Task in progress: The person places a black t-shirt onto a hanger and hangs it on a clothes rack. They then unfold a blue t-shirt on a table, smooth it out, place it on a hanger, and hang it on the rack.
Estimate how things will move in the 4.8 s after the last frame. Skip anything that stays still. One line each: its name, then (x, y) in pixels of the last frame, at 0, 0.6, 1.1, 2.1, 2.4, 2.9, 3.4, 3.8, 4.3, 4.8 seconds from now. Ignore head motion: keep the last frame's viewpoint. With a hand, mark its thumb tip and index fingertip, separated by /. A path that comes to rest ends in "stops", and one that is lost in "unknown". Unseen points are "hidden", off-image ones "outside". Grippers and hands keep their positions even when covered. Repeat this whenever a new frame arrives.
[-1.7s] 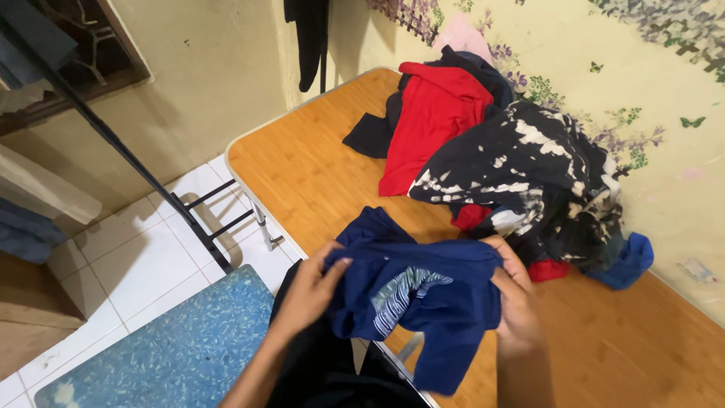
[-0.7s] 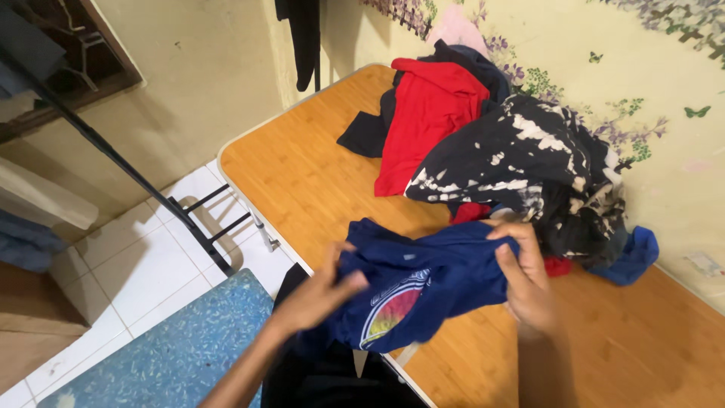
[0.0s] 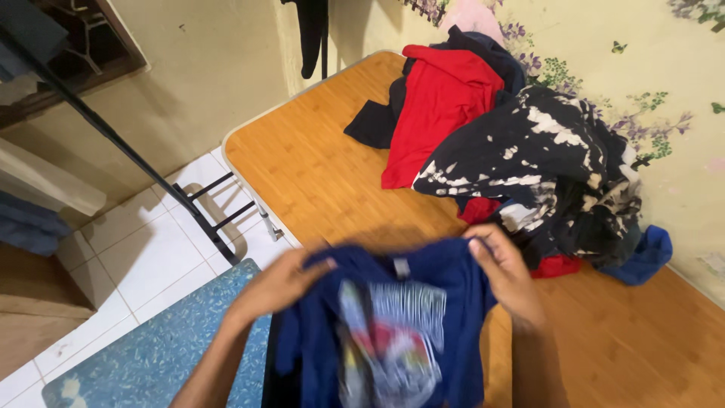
navy blue graphic t-shirt: (391, 334) (372, 274) (355, 225) (345, 256) (350, 257) (350, 258) (351, 247) (348, 244) (345, 251) (346, 258)
black and white bleach-dyed garment: (538, 164) (538, 164) (538, 164) (538, 164) (538, 164) (538, 164) (549, 160) (589, 147) (573, 156) (561, 155)
red t-shirt: (439, 102) (439, 102) (439, 102) (439, 102) (439, 102) (439, 102) (456, 82) (530, 45) (485, 66) (485, 66)
left hand: (334, 264)/(337, 252) (307, 181)/(289, 166) (349, 233)/(332, 201) (358, 241)/(345, 211) (355, 245)/(341, 213) (392, 241)/(381, 208) (401, 246)/(389, 207) (398, 245)/(386, 207) (398, 248)/(387, 210) (400, 259)/(391, 219)
right hand: (473, 243)/(466, 240) (473, 213)/(470, 185) (367, 261)/(374, 228) (392, 320)/(397, 275) (415, 247)/(432, 220) (435, 239)/(448, 221) (470, 160)/(460, 116) (517, 89)/(540, 70) (473, 130)/(509, 91) (438, 239)/(446, 212)

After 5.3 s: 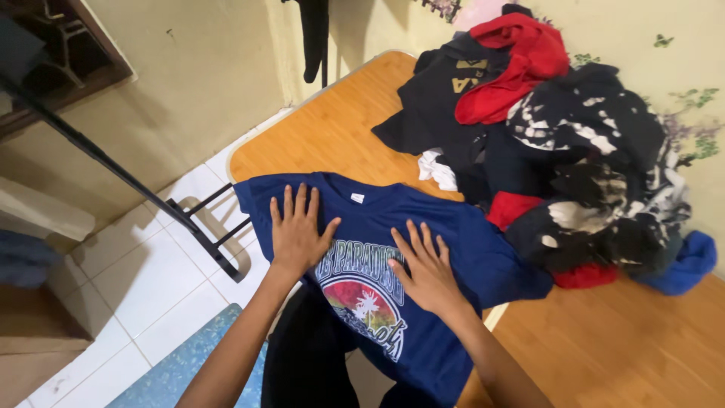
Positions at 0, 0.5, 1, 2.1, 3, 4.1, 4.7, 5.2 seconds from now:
navy blue graphic t-shirt: (372, 272) (370, 254) (372, 249) (375, 256) (371, 255) (377, 262) stops
left hand: (337, 219)/(311, 188) (319, 202)/(309, 166) (323, 207)/(314, 166) (323, 203)/(316, 168) (314, 190)/(288, 162) (322, 195)/(296, 165) stops
right hand: (396, 262)/(399, 229) (406, 242)/(404, 207) (412, 241)/(412, 207) (404, 245)/(410, 215) (402, 244)/(417, 211) (445, 239)/(460, 207) (419, 226)/(434, 193) (405, 232)/(418, 202)

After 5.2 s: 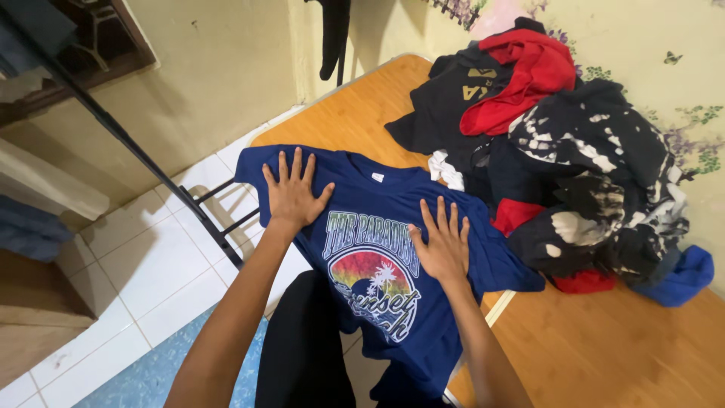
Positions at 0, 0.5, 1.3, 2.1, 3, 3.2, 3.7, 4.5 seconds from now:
navy blue graphic t-shirt: (379, 254) (378, 258) (380, 252) (383, 255) (382, 269) (389, 274) (392, 271) (378, 263)
left hand: (332, 185)/(309, 153) (363, 205)/(342, 171) (343, 192)/(328, 173) (448, 211)/(446, 183) (486, 235)/(491, 228) (508, 226)/(509, 221) (509, 224)/(520, 203) (341, 193)/(320, 159)
right hand: (410, 228)/(425, 199) (410, 233)/(428, 203) (473, 235)/(477, 209) (491, 297)/(512, 267) (527, 310)/(535, 309) (568, 320)/(582, 319) (554, 288)/(571, 275) (420, 218)/(436, 189)

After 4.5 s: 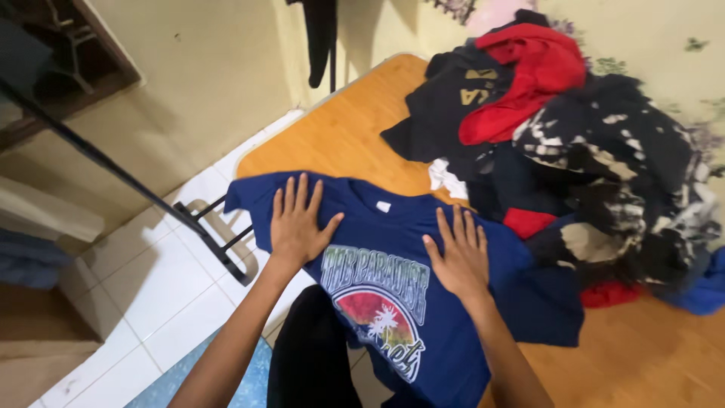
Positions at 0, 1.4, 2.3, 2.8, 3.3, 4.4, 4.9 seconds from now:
navy blue graphic t-shirt: (383, 289) (385, 272) (386, 273) (390, 297) (397, 300) (363, 255) (374, 268)
left hand: (340, 215)/(316, 179) (354, 245)/(336, 208) (507, 271)/(498, 232) (524, 321)/(518, 271) (463, 281)/(448, 241) (318, 189)/(287, 161) (408, 272)/(395, 228)
right hand: (425, 238)/(441, 206) (493, 307)/(509, 278) (509, 314)/(527, 288) (529, 362)/(556, 339) (535, 322)/(559, 299) (401, 218)/(404, 189) (501, 288)/(508, 257)

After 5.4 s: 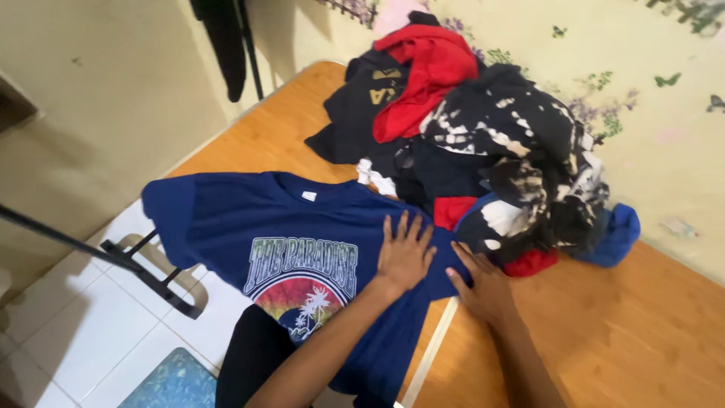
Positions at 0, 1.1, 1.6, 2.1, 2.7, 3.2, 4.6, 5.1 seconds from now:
navy blue graphic t-shirt: (312, 272) (330, 282) (339, 281) (329, 262) (326, 249) (333, 269) (335, 283) (337, 287)
left hand: (437, 248)/(432, 221) (272, 233)/(245, 204) (281, 239)/(249, 210) (285, 214)/(261, 183) (282, 197)/(260, 169) (294, 266)/(264, 235) (296, 218)/(256, 188) (302, 258)/(272, 226)
right hand: (454, 269)/(458, 244) (376, 268)/(387, 235) (394, 261)/(394, 226) (364, 231)/(372, 198) (366, 224)/(376, 192) (380, 288)/(380, 253) (393, 232)/(404, 205) (385, 267)/(392, 233)

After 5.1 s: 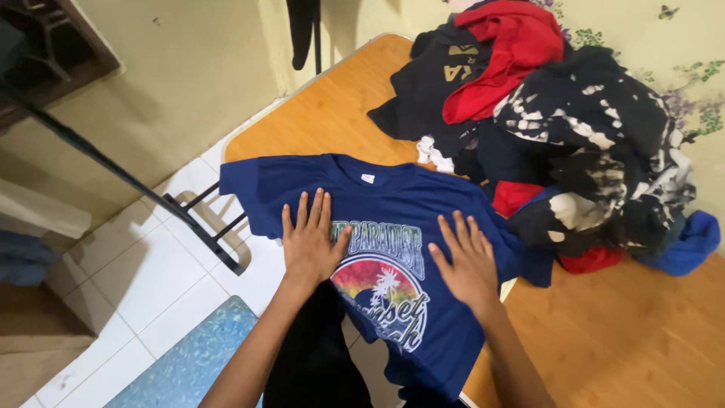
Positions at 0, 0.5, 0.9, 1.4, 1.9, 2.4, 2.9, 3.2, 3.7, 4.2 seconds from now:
navy blue graphic t-shirt: (379, 261) (381, 262) (385, 264) (378, 260) (372, 258) (369, 249) (368, 249) (369, 251) stops
left hand: (349, 229)/(323, 194) (343, 223)/(306, 194) (384, 241)/(355, 206) (346, 219)/(323, 184) (335, 208)/(305, 171) (337, 200)/(305, 158) (336, 171)/(317, 139) (345, 178)/(319, 141) (316, 194)/(296, 167) (350, 217)/(329, 188)
right hand: (429, 248)/(440, 215) (448, 239)/(460, 218) (449, 239)/(459, 218) (452, 240)/(459, 219) (393, 218)/(406, 189) (400, 207)/(420, 177) stops

